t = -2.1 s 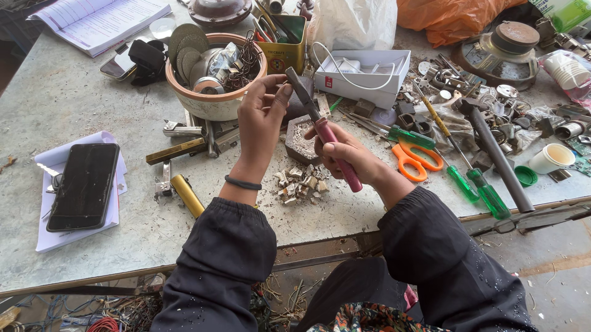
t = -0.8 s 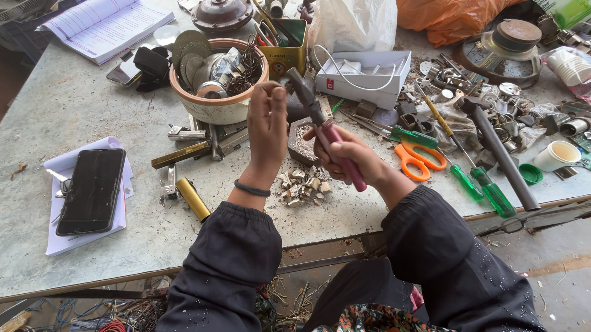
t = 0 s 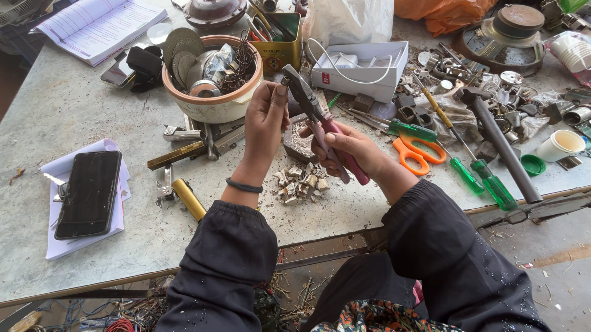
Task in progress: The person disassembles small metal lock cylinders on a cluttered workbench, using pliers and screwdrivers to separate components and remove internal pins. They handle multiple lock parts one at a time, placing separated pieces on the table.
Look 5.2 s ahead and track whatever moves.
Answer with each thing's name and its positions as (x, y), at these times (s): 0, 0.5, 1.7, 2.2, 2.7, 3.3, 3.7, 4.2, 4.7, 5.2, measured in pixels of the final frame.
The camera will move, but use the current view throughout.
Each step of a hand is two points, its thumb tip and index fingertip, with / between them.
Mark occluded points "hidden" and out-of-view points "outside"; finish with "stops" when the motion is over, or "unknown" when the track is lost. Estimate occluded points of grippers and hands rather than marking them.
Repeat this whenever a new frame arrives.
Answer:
small metal lock part: (284, 82) (283, 82) (294, 90) (292, 97) (293, 101) (294, 106) (294, 109) (300, 107) (288, 111) (288, 113)
left hand: (281, 88)/(287, 99) (279, 89)/(283, 102) (302, 100)/(291, 89) (291, 101)/(287, 97) (278, 109)/(285, 120) (277, 110)/(293, 115) (277, 104)/(296, 110) (300, 113)/(302, 105) (272, 113)/(292, 107) (276, 119)/(294, 113)
right hand: (328, 136)/(305, 132) (323, 140)/(308, 131) (329, 148)/(313, 120) (317, 142)/(315, 121) (325, 145)/(324, 122) (319, 138)/(334, 112) (338, 128)/(348, 109) (332, 140)/(344, 113) (334, 142)/(340, 110) (338, 139)/(343, 103)

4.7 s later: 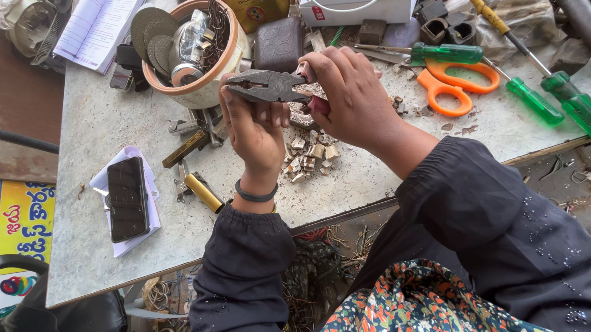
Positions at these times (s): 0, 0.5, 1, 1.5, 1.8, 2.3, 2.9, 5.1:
pink-handled pliers: (294, 89) (292, 91) (296, 93) (296, 93) (292, 93) (295, 94) (298, 104) outside
small metal lock part: (242, 85) (237, 91) (235, 80) (237, 79) (230, 82) hidden hidden hidden
left hand: (221, 96)/(247, 78) (222, 105)/(248, 86) (215, 88)/(248, 118) (219, 82)/(256, 105) (215, 90)/(249, 102) (338, 76)/(326, 65) (315, 89)/(309, 87) (260, 87)/(267, 90)
right hand: (318, 100)/(306, 60) (320, 95)/(301, 53) (310, 94)/(306, 56) (313, 95)/(310, 57) (317, 85)/(305, 55) (280, 111)/(282, 78) (279, 108)/(285, 79) outside

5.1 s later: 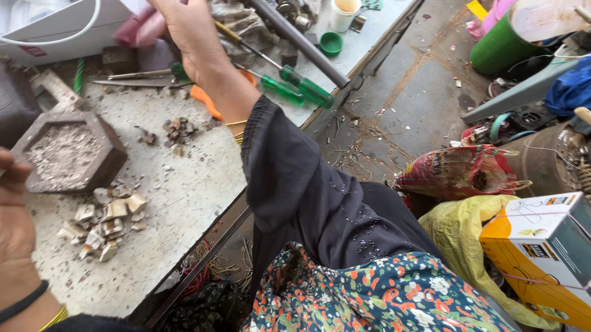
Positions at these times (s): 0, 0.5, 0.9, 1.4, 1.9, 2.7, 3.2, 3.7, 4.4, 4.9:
pink-handled pliers: (143, 23) (126, 52) stops
small metal lock part: hidden (19, 126) (54, 126) (73, 122) (56, 133) (68, 123) (53, 129) (68, 123) (61, 130) (55, 125)
left hand: outside/(8, 170) (38, 133)/(25, 115) (54, 137)/(39, 122) (68, 138)/(56, 123) (54, 135)/(47, 126) (59, 139)/(51, 116) (60, 140)/(48, 119) (62, 141)/(33, 119) (36, 138)/(39, 121) (19, 137)/(28, 118)
right hand: outside (82, 105)/(80, 97) (68, 122)/(69, 115) (83, 115)/(76, 105) (159, 177)/(156, 163) (81, 115)/(83, 111) (90, 148)/(66, 121) (84, 136)/(64, 115) (83, 130)/(62, 117) (85, 121)/(68, 111)

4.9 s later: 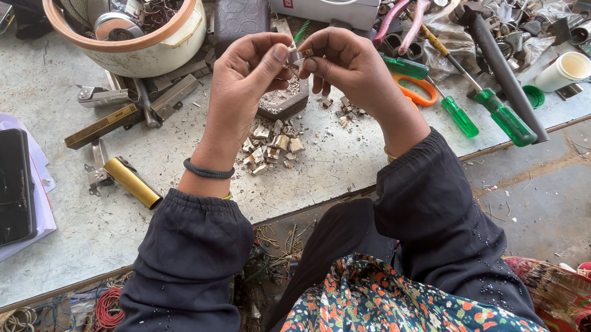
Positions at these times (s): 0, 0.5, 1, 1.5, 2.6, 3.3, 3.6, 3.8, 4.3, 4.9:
small metal lock part: (295, 55) (300, 60) (297, 64) (289, 65) (297, 67) (298, 63) (302, 65) (301, 63) (290, 63) (283, 59)
left hand: (282, 53)/(287, 42) (293, 62)/(292, 54) (294, 62)/(289, 61) (286, 66)/(278, 65) (308, 78)/(294, 55) (299, 79)/(301, 45) (300, 73)/(296, 50) (299, 70)/(295, 58) (287, 67)/(287, 63) (275, 59)/(280, 46)
right hand: (310, 63)/(302, 49) (307, 65)/(300, 51) (304, 69)/(301, 55) (320, 79)/(330, 68) (310, 62)/(309, 60) (303, 70)/(309, 67) (305, 68)/(307, 65) (305, 66)/(306, 61) (321, 93)/(351, 103) (333, 95)/(341, 86)

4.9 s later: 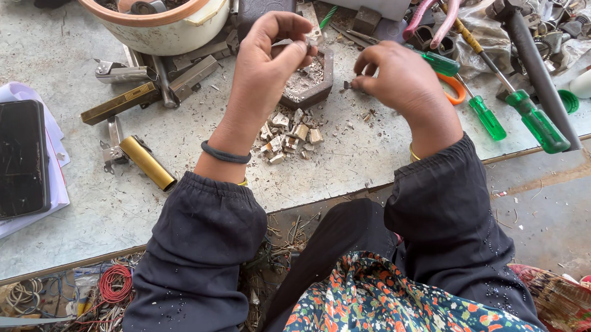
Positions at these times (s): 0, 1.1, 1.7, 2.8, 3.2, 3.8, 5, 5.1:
small metal lock part: (308, 41) (337, 54) (334, 56) (328, 45) (326, 38) (332, 40) (332, 22) (326, 29)
left hand: (300, 40)/(307, 27) (338, 68)/(327, 52) (332, 66)/(326, 55) (317, 41)/(315, 33) (319, 44)/(313, 38) (323, 43)/(325, 37) (327, 60)/(321, 20) (333, 66)/(328, 32)
right hand: (354, 84)/(363, 75) (347, 52)/(346, 40) (338, 58)/(339, 48) (341, 52)/(343, 44) (325, 75)/(339, 39) (338, 48)/(331, 37) (359, 26)/(353, 21) (354, 29)/(349, 21)

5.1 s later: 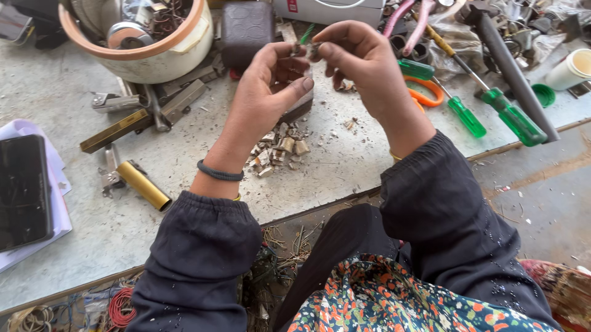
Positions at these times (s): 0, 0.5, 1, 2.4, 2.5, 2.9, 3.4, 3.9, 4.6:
small metal lock part: (299, 50) (278, 54) (257, 41) (239, 21) (233, 23) (231, 27) (228, 31) (238, 37) (238, 39)
small green-handled screwdriver: (455, 104) (455, 104) (455, 104) (335, 60) (299, 40) (282, 76) (291, 75) (295, 79) (292, 70)
left hand: (309, 82)/(302, 52) (286, 60)/(276, 54) (269, 51)/(264, 39) (235, 26)/(232, 18) (230, 28)/(225, 20) (195, 17)/(210, 30) (213, 35)/(224, 24) (224, 36)/(232, 24) (226, 37)/(234, 29)
right hand: (324, 47)/(320, 41) (343, 32)/(345, 34) (424, 40)/(428, 34) (318, 42)/(313, 1) (289, 33)/outside (272, 82)/(261, 59) (286, 68)/(268, 62) (290, 72)/(271, 65) (279, 73)/(276, 60)

